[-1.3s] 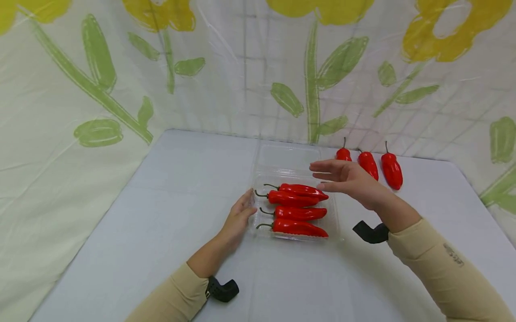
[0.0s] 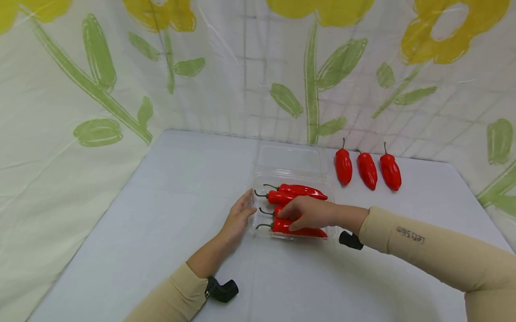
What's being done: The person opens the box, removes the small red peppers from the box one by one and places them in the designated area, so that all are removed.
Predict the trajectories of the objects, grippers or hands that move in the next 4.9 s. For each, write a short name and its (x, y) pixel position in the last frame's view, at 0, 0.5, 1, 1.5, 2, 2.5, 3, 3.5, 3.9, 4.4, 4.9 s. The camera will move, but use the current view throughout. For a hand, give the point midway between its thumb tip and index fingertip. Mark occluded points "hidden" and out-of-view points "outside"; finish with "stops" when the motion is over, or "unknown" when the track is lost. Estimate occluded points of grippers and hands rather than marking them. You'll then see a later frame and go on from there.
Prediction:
red pepper: (296, 230) (293, 227) (292, 227) (293, 222) (297, 213) (310, 208) (320, 199) (340, 195) (354, 190) (372, 184) (399, 176)
right hand: (280, 226) (279, 229) (280, 229) (283, 225) (288, 211) (304, 208) (316, 200) (338, 194) (351, 188) (368, 179) (401, 168)

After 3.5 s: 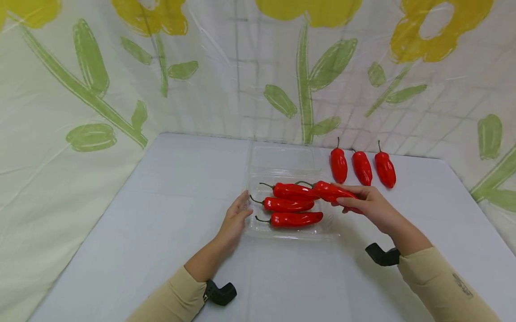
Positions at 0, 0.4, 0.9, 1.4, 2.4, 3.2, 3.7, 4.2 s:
red pepper: (335, 193) (349, 188) (367, 182) (393, 173) (412, 163) hidden hidden (412, 168)
right hand: (333, 192) (345, 187) (363, 177) (395, 165) (416, 154) unknown

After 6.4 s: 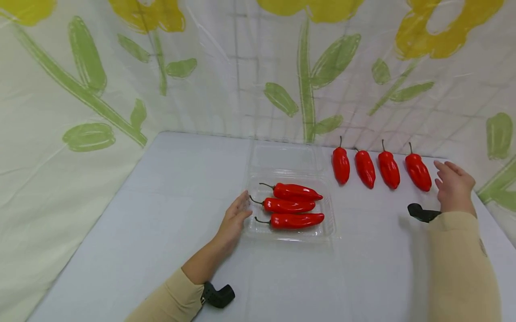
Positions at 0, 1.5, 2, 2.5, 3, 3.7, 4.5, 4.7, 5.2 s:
red pepper: (296, 221) (296, 221) (296, 221) (296, 221) (297, 224) (297, 229) (294, 220) (296, 218) (306, 210)
right hand: (438, 157) (326, 150) (284, 169) (271, 205) (277, 222) (278, 231) (276, 224) (278, 220) (291, 205)

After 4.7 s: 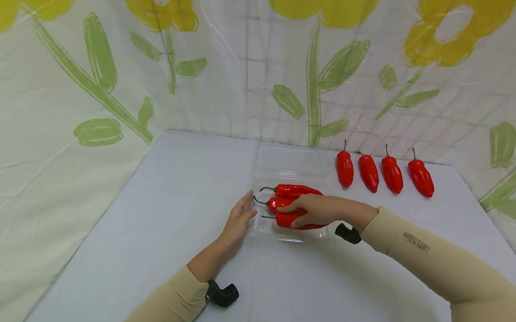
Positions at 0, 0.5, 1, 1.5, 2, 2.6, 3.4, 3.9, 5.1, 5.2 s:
red pepper: (300, 219) (312, 211) (325, 211) (342, 213) (361, 213) (361, 215) (356, 221) stops
right hand: (283, 221) (297, 206) (311, 201) (334, 198) (357, 194) (361, 200) (352, 207) (351, 208) (346, 213) unknown

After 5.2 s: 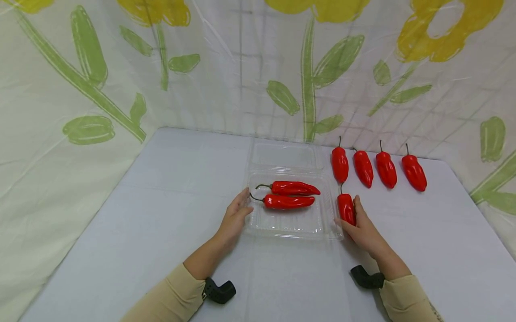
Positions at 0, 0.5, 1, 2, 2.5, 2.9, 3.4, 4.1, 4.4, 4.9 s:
red pepper: (288, 201) (288, 201) (288, 201) (288, 201) (288, 201) (288, 201) (288, 201) (286, 211) (284, 211) (293, 200)

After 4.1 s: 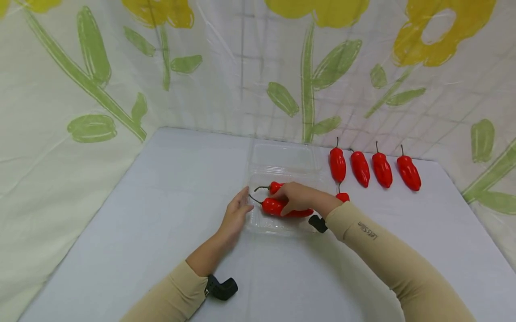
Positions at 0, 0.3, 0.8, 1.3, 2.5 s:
red pepper: (285, 209) (284, 210) (293, 199) (321, 193) (372, 199)
right hand: (272, 207) (270, 208) (284, 197) (316, 189) (373, 190)

